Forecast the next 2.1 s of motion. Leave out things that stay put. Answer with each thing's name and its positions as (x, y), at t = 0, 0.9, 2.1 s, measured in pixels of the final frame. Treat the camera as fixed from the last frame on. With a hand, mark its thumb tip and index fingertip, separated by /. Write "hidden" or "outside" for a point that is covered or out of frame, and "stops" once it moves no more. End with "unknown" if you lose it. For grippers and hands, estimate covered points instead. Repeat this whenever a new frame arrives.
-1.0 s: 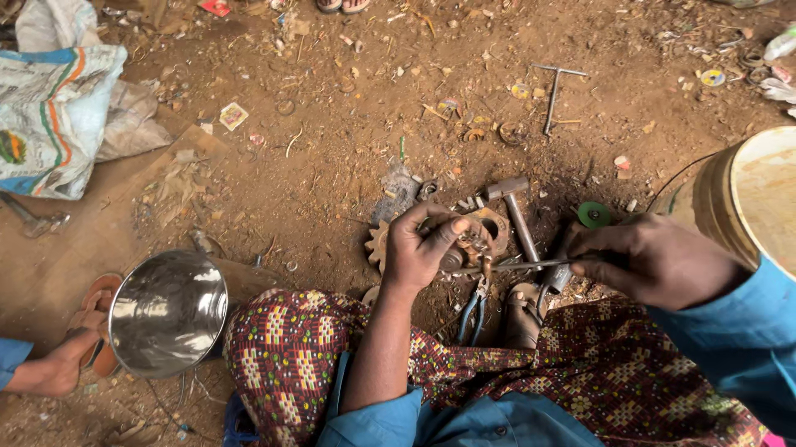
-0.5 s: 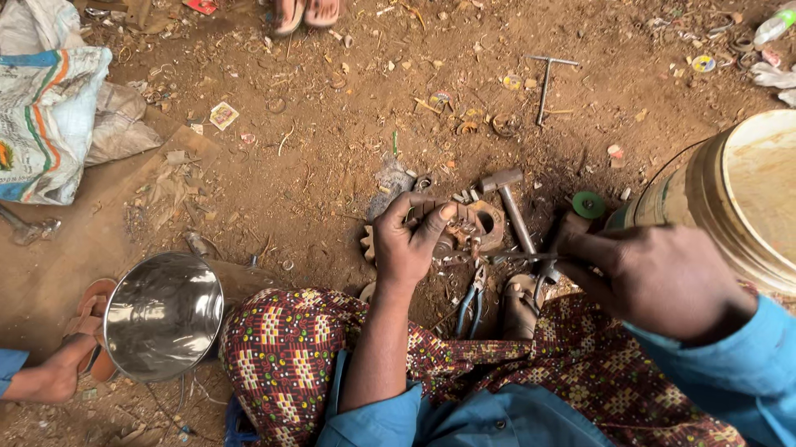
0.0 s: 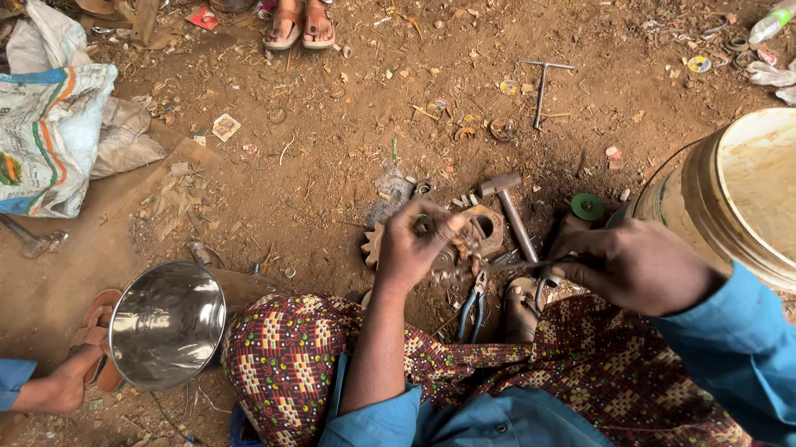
motor part with copper windings: (453, 241) (420, 230) (438, 213)
flat metal blade tool: (529, 264) hidden (467, 190)
left hand: (459, 223)/(445, 224) (413, 196)/(406, 207) (432, 192)/(425, 205)
right hand: (553, 275)/(549, 258) (529, 294)/(527, 268) (466, 222)/(477, 222)

